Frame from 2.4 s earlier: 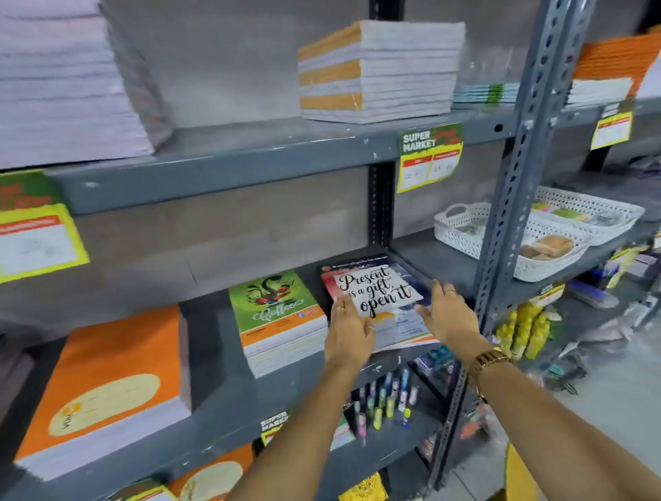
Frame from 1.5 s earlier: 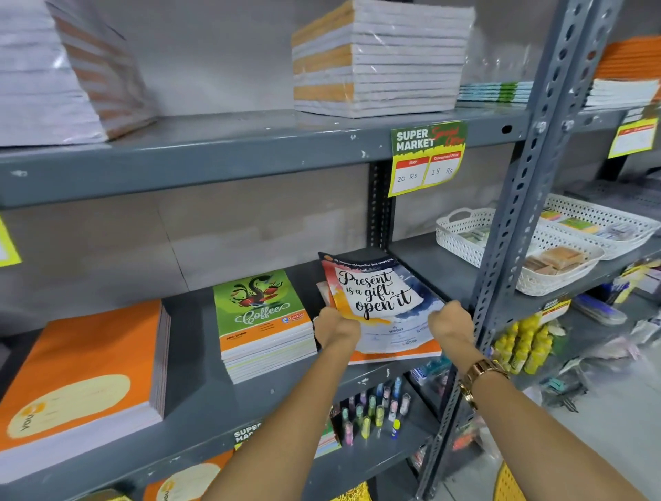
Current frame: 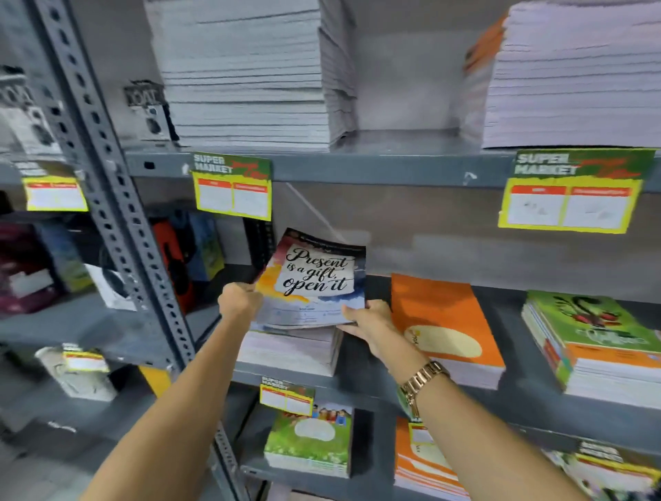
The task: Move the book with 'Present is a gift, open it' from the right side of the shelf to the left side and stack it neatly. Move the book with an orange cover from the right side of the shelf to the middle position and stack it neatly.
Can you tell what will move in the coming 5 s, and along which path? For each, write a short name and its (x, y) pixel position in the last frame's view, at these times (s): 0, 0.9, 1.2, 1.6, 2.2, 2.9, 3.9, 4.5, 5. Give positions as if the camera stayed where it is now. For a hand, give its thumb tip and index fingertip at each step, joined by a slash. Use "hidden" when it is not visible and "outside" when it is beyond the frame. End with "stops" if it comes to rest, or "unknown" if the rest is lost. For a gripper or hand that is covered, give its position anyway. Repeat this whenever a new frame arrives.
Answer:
'Present is a gift, open it' book: (313, 280) (294, 287) stops
orange notebook: outside outside outside outside outside outside (442, 314) stops
left hand: (255, 299)/(256, 292) (316, 289)/(312, 273) (452, 294)/(452, 272) (645, 343)/(647, 329) outside outside (400, 334)/(402, 340) (459, 322)/(467, 324) (650, 368)/(654, 361)
right hand: (342, 313)/(344, 309) (402, 304)/(399, 300) (562, 320)/(561, 306) outside outside outside (486, 345)/(489, 346) (577, 337)/(578, 321) outside

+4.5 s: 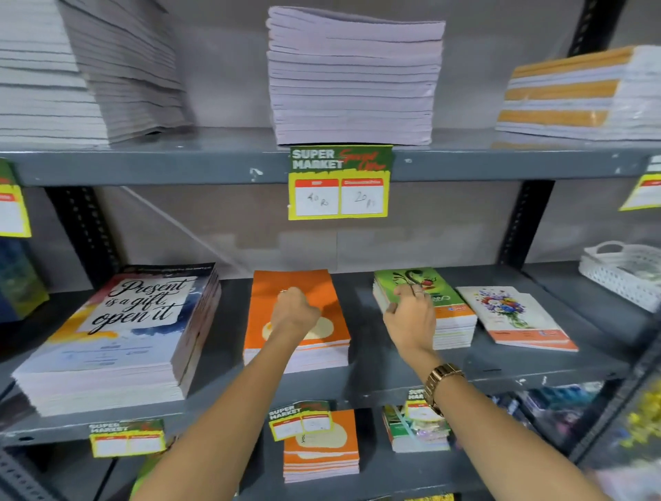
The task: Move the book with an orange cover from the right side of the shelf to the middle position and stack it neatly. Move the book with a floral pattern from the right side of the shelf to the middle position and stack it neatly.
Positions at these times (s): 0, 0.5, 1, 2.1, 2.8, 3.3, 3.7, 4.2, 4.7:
floral notebook: (509, 312) (509, 312) (509, 312) (521, 269) (422, 291) (423, 297) stops
floral notebook: (542, 329) (542, 329) (542, 329) (542, 329) (542, 329) (542, 329) (542, 329) (535, 313) (539, 299)
left hand: (305, 312)/(307, 313) (444, 318)/(448, 312) (505, 368)/(494, 345) (480, 380)/(473, 351) (417, 388)/(410, 357) (468, 386)/(457, 357) (507, 377)/(496, 349) (516, 375)/(504, 343) (506, 379)/(496, 348)
right hand: (396, 305)/(398, 291) (524, 325)/(528, 313) (536, 330)/(564, 334) (568, 279)/(569, 286) (465, 300)/(471, 309) (535, 307)/(532, 309) (552, 325)/(561, 336) (536, 333)/(564, 339) (565, 311)/(562, 319)

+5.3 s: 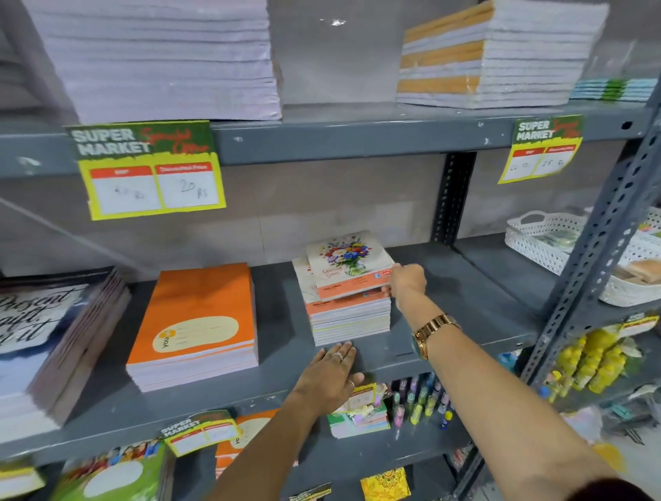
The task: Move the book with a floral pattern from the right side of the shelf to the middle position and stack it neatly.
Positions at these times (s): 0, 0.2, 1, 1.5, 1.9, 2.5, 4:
floral notebook: (350, 262) (338, 272) stops
left hand: (359, 372)/(353, 342) (339, 368)/(337, 346) (322, 315)/(303, 299) (329, 322)/(320, 297) (329, 322)/(322, 296) (326, 319)/(315, 294) (339, 327)/(321, 298)
right hand: (398, 266)/(392, 273) (384, 277)/(378, 284) (399, 295)/(391, 298) (391, 312)/(375, 298) (393, 315)/(375, 295) (388, 300)/(375, 283) (390, 315)/(387, 282)

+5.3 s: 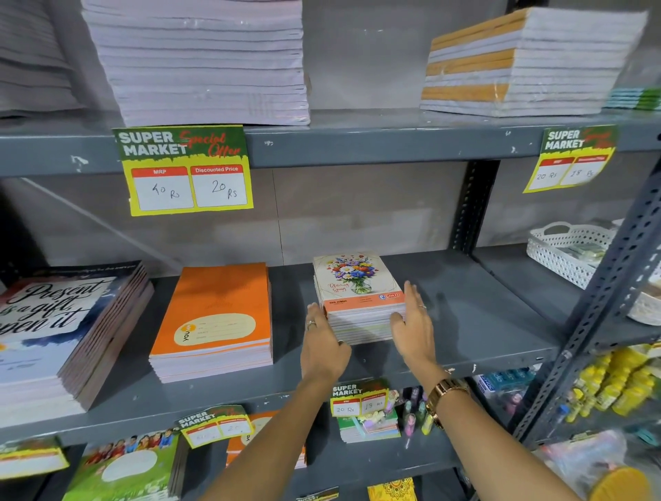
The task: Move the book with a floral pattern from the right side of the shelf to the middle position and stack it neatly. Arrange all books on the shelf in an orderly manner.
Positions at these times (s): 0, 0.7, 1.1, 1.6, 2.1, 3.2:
left hand: (349, 337)/(320, 300) (198, 341)/(187, 313) (179, 356)/(188, 319) (173, 354)/(188, 318) (102, 367)/(93, 322) outside
right hand: (397, 314)/(408, 282) (250, 335)/(251, 309) (240, 344)/(237, 316) (250, 349)/(236, 317) (161, 358)/(163, 315) (43, 370)/(35, 340)

